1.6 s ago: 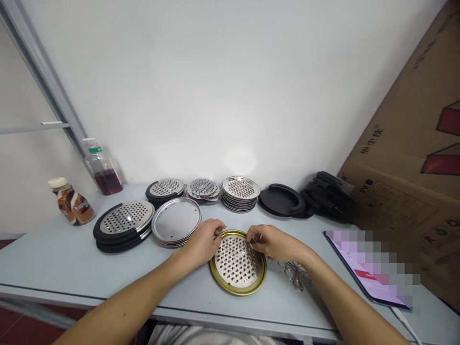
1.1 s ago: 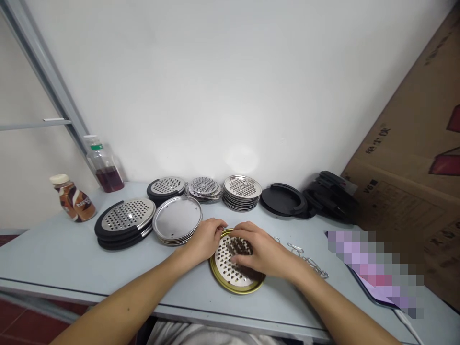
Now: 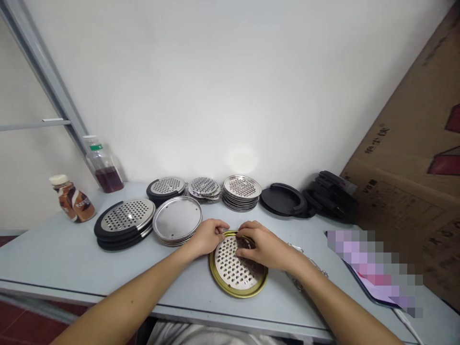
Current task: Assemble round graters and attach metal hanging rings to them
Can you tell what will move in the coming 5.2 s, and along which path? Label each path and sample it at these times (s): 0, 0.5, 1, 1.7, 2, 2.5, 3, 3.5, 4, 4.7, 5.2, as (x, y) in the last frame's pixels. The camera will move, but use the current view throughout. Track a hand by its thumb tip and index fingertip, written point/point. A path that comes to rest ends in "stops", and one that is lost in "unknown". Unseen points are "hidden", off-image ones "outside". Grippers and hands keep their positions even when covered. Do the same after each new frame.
gold-rimmed round tray: (239, 265) (239, 265) (238, 264) (239, 264) (239, 264) (237, 261) (234, 284) hidden hidden hidden hidden
perforated silver grater lid: (242, 186) (242, 186) (242, 186) (240, 187) (241, 179) (256, 232) (242, 252) stops
right hand: (237, 253)/(235, 241) (236, 254)/(234, 242) (257, 203)/(251, 198) (257, 196)/(256, 202) (256, 187)/(251, 190) (277, 213)/(270, 216) (259, 231)/(254, 231) (257, 239)/(251, 234) unknown

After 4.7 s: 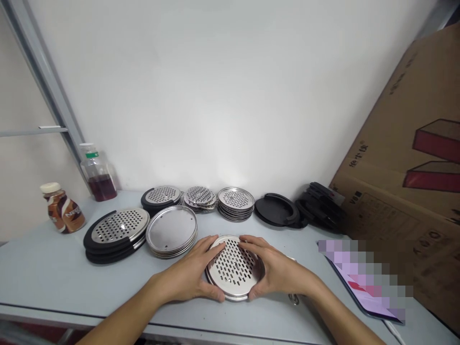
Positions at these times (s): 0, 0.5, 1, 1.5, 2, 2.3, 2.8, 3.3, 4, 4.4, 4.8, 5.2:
round black plastic holder: (275, 208) (275, 208) (275, 208) (274, 209) (279, 229) (270, 237) (270, 241) (248, 255) (243, 259) stops
left hand: (222, 303)/(226, 243) (222, 305)/(226, 244) (222, 306)/(228, 248) (223, 308)/(228, 248) (224, 305)/(228, 248) (224, 305)/(228, 248) (223, 300)/(227, 244) (225, 302)/(230, 247) (220, 282)/(226, 237) (225, 288)/(224, 236) stops
right hand: (255, 300)/(239, 243) (254, 302)/(238, 243) (280, 207)/(279, 207) (292, 210)/(294, 209) (295, 217)/(292, 210) (284, 222)/(277, 212) (282, 228)/(272, 217) (256, 235)/(251, 233) (264, 268)/(253, 235) (269, 278)/(252, 233) (267, 283)/(247, 236) (266, 286)/(246, 239)

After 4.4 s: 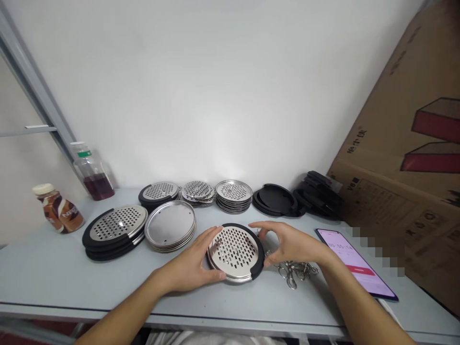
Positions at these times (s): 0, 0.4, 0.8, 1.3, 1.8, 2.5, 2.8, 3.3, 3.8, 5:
round black plastic holder: (237, 251) (237, 252) (237, 252) (236, 249) (238, 230) (233, 254) (233, 256) stops
metal hanging hook: hidden hidden hidden hidden hidden hidden hidden hidden (271, 233) (269, 218)
left hand: (224, 278)/(222, 228) (223, 279)/(222, 228) (225, 281)/(223, 229) (227, 278)/(224, 227) (220, 250)/(210, 211) (213, 242)/(217, 227) (213, 242)/(216, 227) (214, 242)/(220, 235) (223, 240)/(230, 234) (260, 235)/(261, 234)
right hand: (267, 266)/(250, 224) (264, 271)/(245, 227) (264, 273)/(243, 230) (256, 289)/(237, 235) (258, 226)/(247, 224) (249, 243)/(259, 250) (250, 243)/(255, 247) (289, 240)/(281, 233) (281, 243)/(272, 234) (273, 214)/(270, 215)

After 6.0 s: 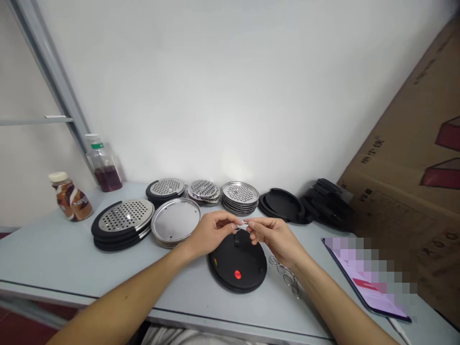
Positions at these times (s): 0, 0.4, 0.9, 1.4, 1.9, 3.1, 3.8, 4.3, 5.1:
left hand: (237, 227)/(242, 226) (240, 229)/(243, 225) (238, 224)/(241, 223) (241, 229)/(241, 230) (241, 227)/(241, 228) (242, 233)/(243, 224) stops
right hand: (249, 223)/(244, 221) (248, 227)/(243, 222) (242, 232)/(238, 230) (245, 228)/(242, 228) (245, 228)/(244, 229) (247, 232)/(245, 230) (246, 233)/(245, 232) (246, 237)/(243, 233) (245, 231)/(243, 236)

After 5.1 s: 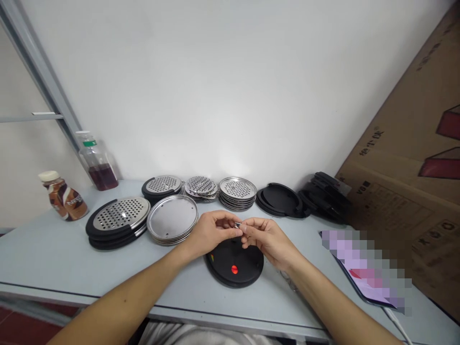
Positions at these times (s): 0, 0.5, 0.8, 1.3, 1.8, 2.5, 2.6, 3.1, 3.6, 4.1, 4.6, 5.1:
left hand: (242, 230)/(242, 223) (237, 228)/(236, 232) (239, 224)/(236, 228) (239, 223)/(237, 226) (238, 220)/(236, 222) (236, 219)/(238, 219) (237, 220)/(239, 219) (239, 222)/(242, 225) (241, 231)/(243, 224) stops
right hand: (242, 226)/(239, 232) (241, 234)/(237, 234) (240, 239)/(234, 232) (240, 231)/(233, 228) (241, 232)/(233, 235) (239, 229)/(244, 243) (239, 229)/(239, 239) (238, 231)/(236, 239) (240, 230)/(248, 243) (241, 230)/(250, 244) stops

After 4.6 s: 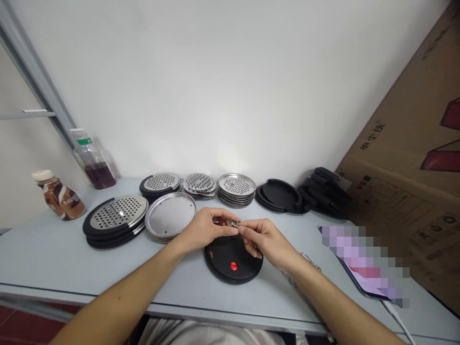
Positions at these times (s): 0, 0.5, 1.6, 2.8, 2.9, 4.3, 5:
round black plastic holder: (234, 253) (234, 253) (234, 253) (231, 269) stops
left hand: (238, 232)/(240, 221) (238, 231)/(242, 221) (231, 223)/(236, 210) (230, 229)/(232, 228) (228, 230)/(230, 229) (225, 228)/(231, 229) (223, 231)/(234, 229)
right hand: (238, 227)/(248, 242) (238, 227)/(251, 242) (240, 224)/(248, 240) (238, 231)/(231, 230) (237, 233)/(230, 232) stops

